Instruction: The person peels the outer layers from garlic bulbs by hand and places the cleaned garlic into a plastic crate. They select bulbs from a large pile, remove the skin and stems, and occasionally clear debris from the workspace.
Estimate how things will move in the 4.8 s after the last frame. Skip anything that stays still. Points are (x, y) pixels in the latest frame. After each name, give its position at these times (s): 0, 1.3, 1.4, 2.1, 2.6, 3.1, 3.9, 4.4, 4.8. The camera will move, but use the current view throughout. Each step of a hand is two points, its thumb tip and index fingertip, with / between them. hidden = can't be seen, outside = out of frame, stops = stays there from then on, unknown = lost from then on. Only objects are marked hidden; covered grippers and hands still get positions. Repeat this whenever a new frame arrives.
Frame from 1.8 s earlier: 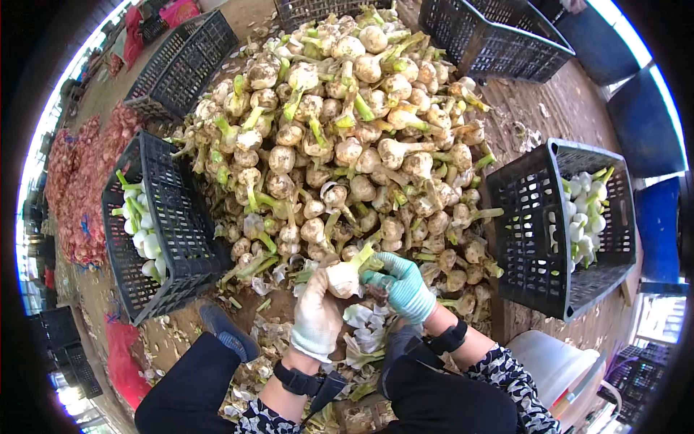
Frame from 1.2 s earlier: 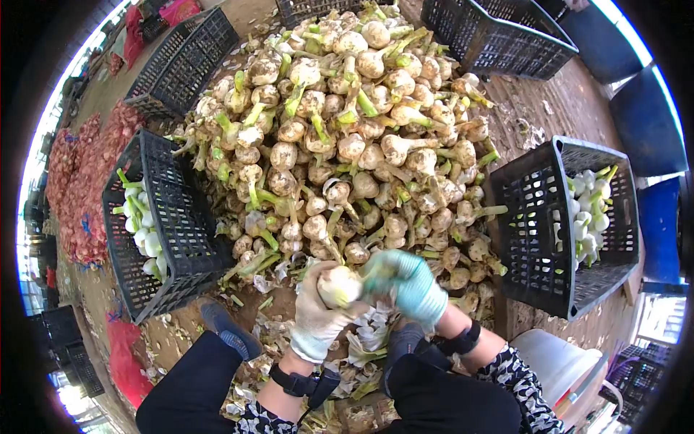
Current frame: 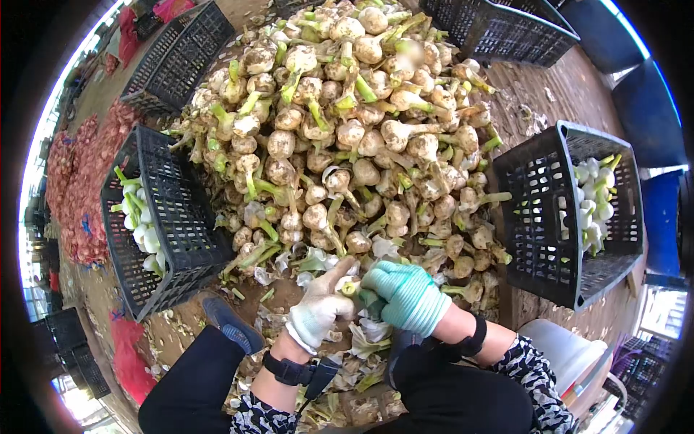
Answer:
garlic bulb with short green stem: (346, 286) (342, 282) (337, 287) (324, 275) (336, 277) (359, 276) hidden hidden hidden
large garlic bulb with long green stem: hidden hidden hidden hidden hidden hidden (382, 258) (365, 267) (366, 256)
left hand: (349, 309)/(351, 261) (332, 277)/(323, 236) (341, 280)/(328, 237) (296, 253)/(310, 227) (320, 257)/(335, 248) (335, 244)/(356, 245) (348, 261)/(380, 265) (353, 270)/(368, 251) (382, 281)/(348, 234)
right hand: (369, 291)/(365, 281) (369, 270)/(365, 260) (362, 286)/(361, 270) (405, 260)/(399, 248) (373, 268)/(371, 251) (364, 287)/(358, 252) (391, 258)/(382, 232) (387, 255)/(383, 240) (381, 243)/(378, 237)

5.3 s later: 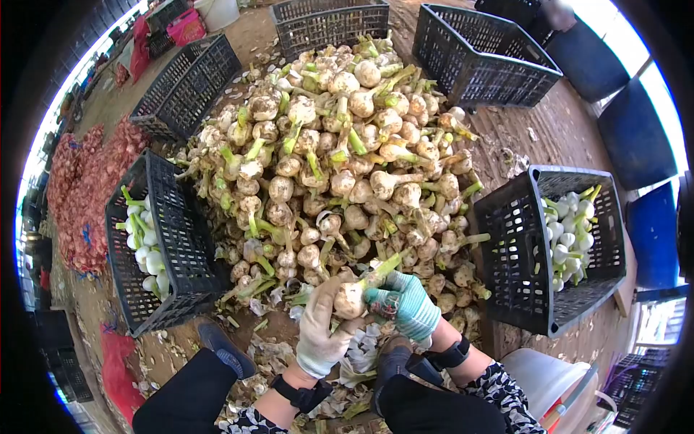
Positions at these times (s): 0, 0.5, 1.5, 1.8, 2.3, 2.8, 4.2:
large garlic bulb with long green stem: (350, 299) (347, 295) (347, 315) (343, 298) (333, 309) (342, 308) (329, 307)
left hand: (366, 322)/(336, 282) (335, 296)/(347, 279) (334, 303)/(357, 302) (337, 309)/(342, 286) (360, 324)/(340, 292) (342, 311)/(351, 287) (322, 284)/(331, 271)
right hand: (367, 290)/(364, 289) (368, 297)/(365, 285) (375, 304)/(365, 302) (367, 306)/(366, 306) (357, 295)/(353, 288) (384, 286)/(379, 289) (359, 289)/(353, 279)

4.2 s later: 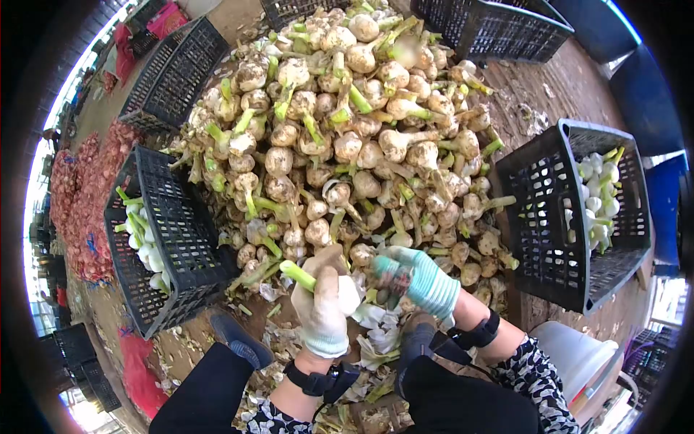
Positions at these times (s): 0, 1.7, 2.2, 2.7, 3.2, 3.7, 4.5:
large garlic bulb with long green stem: (340, 294) (626, 167) hidden hidden hidden hidden hidden
small garlic bulb with green stem: hidden hidden (448, 194) (344, 293) (362, 280) (365, 287) (348, 271)
left hand: (330, 268)/(340, 250) (347, 292)/(359, 280) (355, 287)/(365, 275) (320, 288)/(349, 271) (374, 300)/(348, 260) (385, 312)/(366, 273) (367, 286)/(337, 249)
right hand: (375, 268)/(367, 257) (548, 192)/(519, 153) (445, 191)/(442, 174) (394, 278)/(370, 249) (376, 256)/(369, 238) (376, 267)/(372, 254) (372, 275)/(373, 259)

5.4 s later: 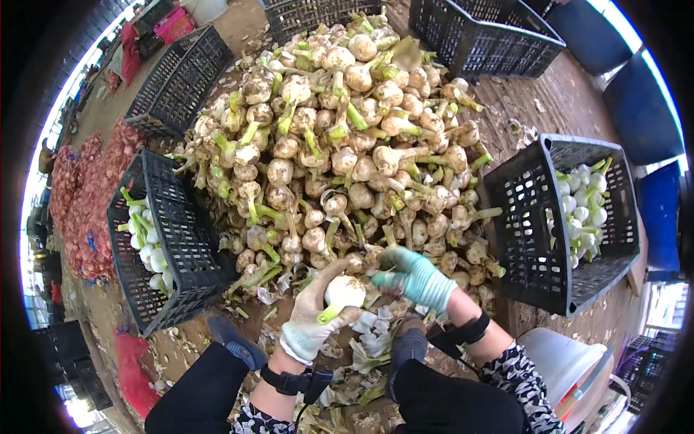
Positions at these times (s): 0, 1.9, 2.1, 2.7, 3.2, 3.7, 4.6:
small garlic bulb with green stem: (345, 294) (339, 278) (337, 283) (112, 261) (133, 256) stops
garlic bulb with long thick stem: (387, 161) (387, 161) (387, 161) (386, 161) (332, 277) (346, 282) (347, 283)
left hand: (361, 311)/(347, 270) (318, 278)/(319, 254) (313, 282)/(312, 256) (152, 275)/(175, 245) (311, 276)/(347, 269) (359, 303)/(338, 259) (348, 293)/(337, 260)
right hand: (373, 282)/(375, 262) (407, 270)/(400, 263) (380, 278)/(380, 262) (395, 191)/(400, 154) (350, 305)/(332, 272) (369, 264)/(364, 258) (363, 275)/(361, 260)

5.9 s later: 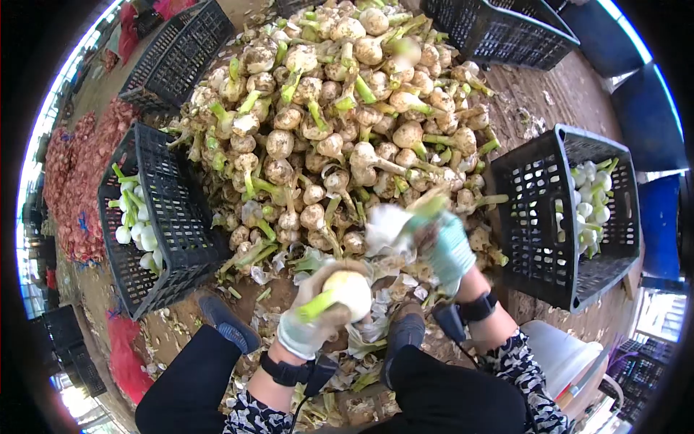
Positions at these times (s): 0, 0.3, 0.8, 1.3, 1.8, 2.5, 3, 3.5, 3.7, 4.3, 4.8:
garlic bulb with long thick stem: (347, 295) (347, 282) (352, 285) (345, 283) (321, 276) (348, 276) hidden hidden hidden hidden hidden
garlic bulb with long slender stem: (363, 155) (363, 155) (363, 155) (363, 155) (363, 155) (363, 155) (362, 156) (319, 282) (344, 271) hidden hidden
left hand: (353, 310)/(360, 264) (358, 302)/(346, 254) (363, 303)/(352, 261) (328, 267)/(328, 247) (309, 249)/(324, 242) (324, 251)/(344, 246) (250, 229)/(274, 227) (323, 271)/(329, 261) (373, 268)/(359, 249) outside unknown
right hand: (413, 235)/(404, 227) (383, 262)/(379, 248) (373, 276)/(373, 267) (388, 256)/(384, 245) (387, 259)/(382, 247) (347, 297)/(340, 237) (388, 184)/(386, 168) (396, 231)/(361, 200) (380, 246)/(348, 220) outside/(168, 328) outside

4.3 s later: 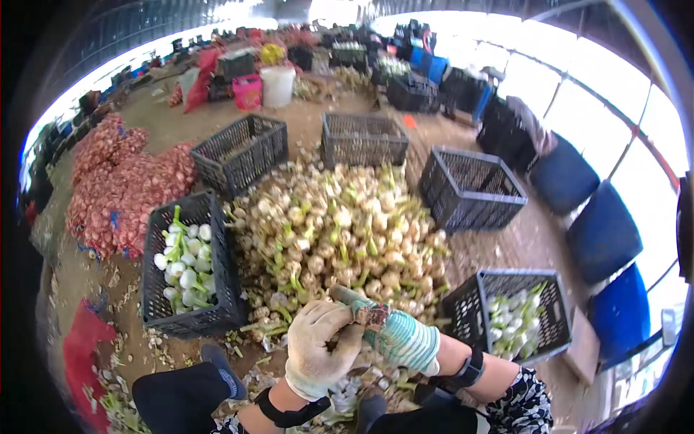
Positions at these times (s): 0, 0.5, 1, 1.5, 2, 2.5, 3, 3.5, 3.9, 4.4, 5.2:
garlic bulb with long slender stem: (337, 335) (247, 414) outside (286, 430) (323, 363) (330, 329) (318, 342) (324, 347) (324, 341) (318, 337) (310, 333)
left hand: (357, 329)/(356, 317) (239, 426)/(241, 413) (192, 416)/(223, 420) outside/(279, 424) (333, 390)/(318, 342) (327, 320)/(337, 312) (301, 329)/(323, 321) (331, 370)/(338, 333) (334, 360)/(336, 330) (314, 320)/(324, 307) (309, 311)/(321, 295)
right hand: (357, 309)/(337, 290) (259, 406)/(257, 365) outside/(296, 426) (324, 421)/(318, 405) (347, 350)/(343, 340) (351, 342)/(352, 331) (352, 343)/(345, 332) (349, 348)/(358, 333) (345, 346)/(346, 340) (350, 334)/(350, 327) (350, 353)/(360, 325)

